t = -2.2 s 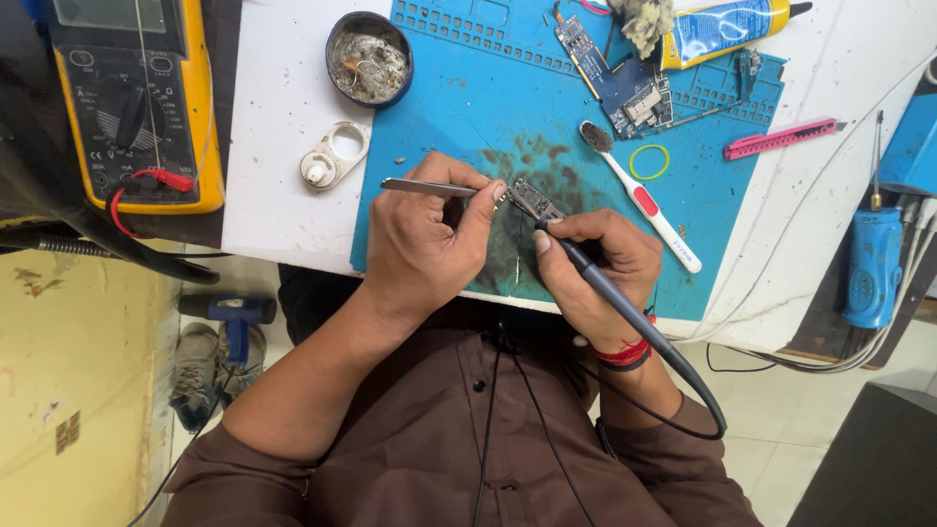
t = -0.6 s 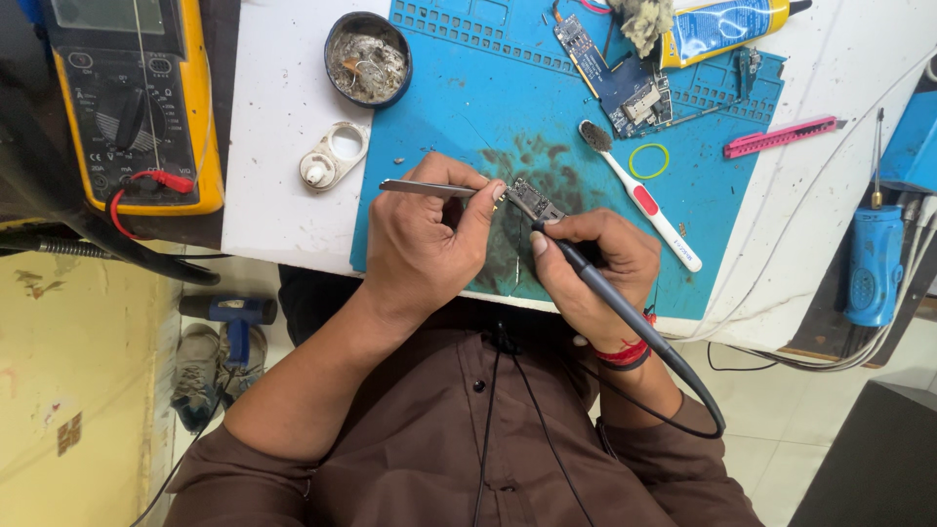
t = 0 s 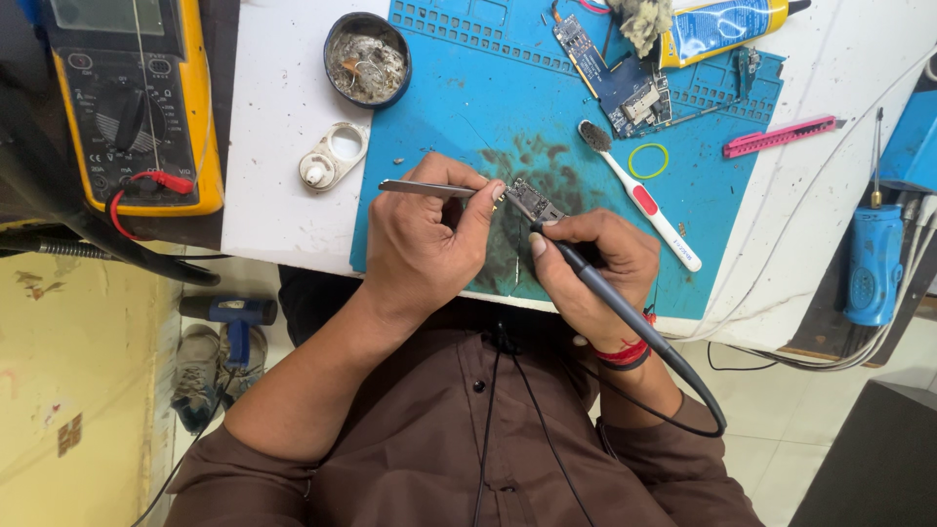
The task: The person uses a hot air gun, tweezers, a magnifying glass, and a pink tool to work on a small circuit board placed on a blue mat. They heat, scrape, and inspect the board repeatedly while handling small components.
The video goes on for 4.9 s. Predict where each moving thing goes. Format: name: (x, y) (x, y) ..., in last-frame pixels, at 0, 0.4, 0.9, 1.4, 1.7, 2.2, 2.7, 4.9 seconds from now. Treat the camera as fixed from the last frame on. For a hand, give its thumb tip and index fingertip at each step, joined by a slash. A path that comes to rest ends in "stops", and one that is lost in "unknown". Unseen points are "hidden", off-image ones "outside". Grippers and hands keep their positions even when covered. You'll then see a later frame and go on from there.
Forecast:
metal tweezers: (442, 190) (441, 190) (442, 190) (443, 191) (443, 191) (443, 191) (441, 190) (368, 319)
left hand: (494, 185)/(478, 190) (495, 184)/(478, 189) (496, 185)/(477, 190) (496, 185)/(479, 190) (497, 185)/(478, 190) (497, 184)/(478, 191) (496, 185)/(477, 190) (403, 319)/(389, 309)

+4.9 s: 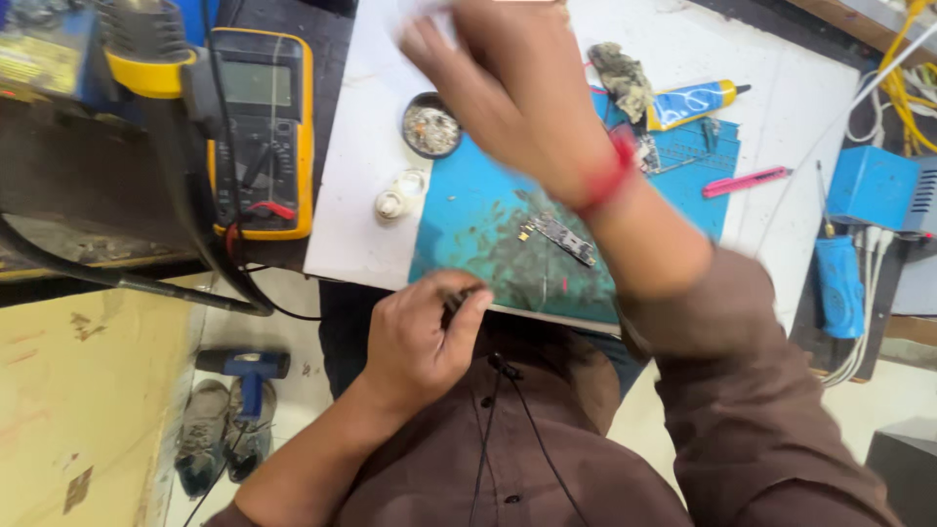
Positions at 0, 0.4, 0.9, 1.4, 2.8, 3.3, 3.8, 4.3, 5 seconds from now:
metal tweezers: (458, 299) (715, 271) (666, 269) (631, 270) (629, 274) (630, 273) (644, 262) (618, 295) (647, 219)
small white magnifying loupe: (401, 193) (401, 193) (410, 188) (551, 243) (555, 239) (561, 237) (545, 224) (492, 186) (492, 186)
left hand: (487, 298)/(474, 292) (528, 264)/(501, 222) (448, 212)/(422, 177) (571, 255)/(556, 224) (569, 253)/(548, 223) (568, 254)/(549, 223) (542, 236)/(523, 206) (558, 285)/(554, 264) (543, 258)/(528, 256)

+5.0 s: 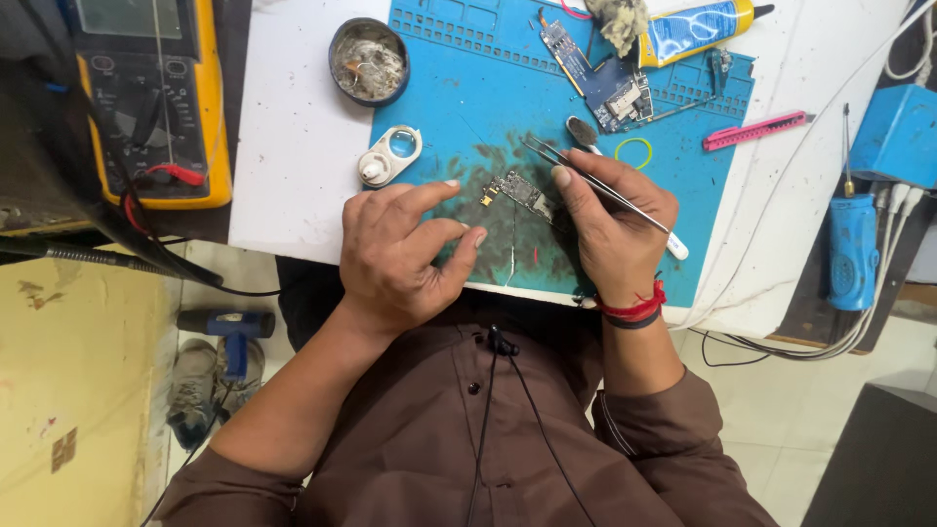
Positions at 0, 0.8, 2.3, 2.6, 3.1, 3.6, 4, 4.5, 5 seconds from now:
left hand: (476, 233)/(459, 232) (478, 235)/(460, 234) (478, 235)/(461, 234) (478, 235)/(461, 234) (479, 237)/(462, 236) (505, 220)/(481, 175) (524, 219)/(490, 157) (539, 239)/(495, 155) (546, 245)/(501, 153)

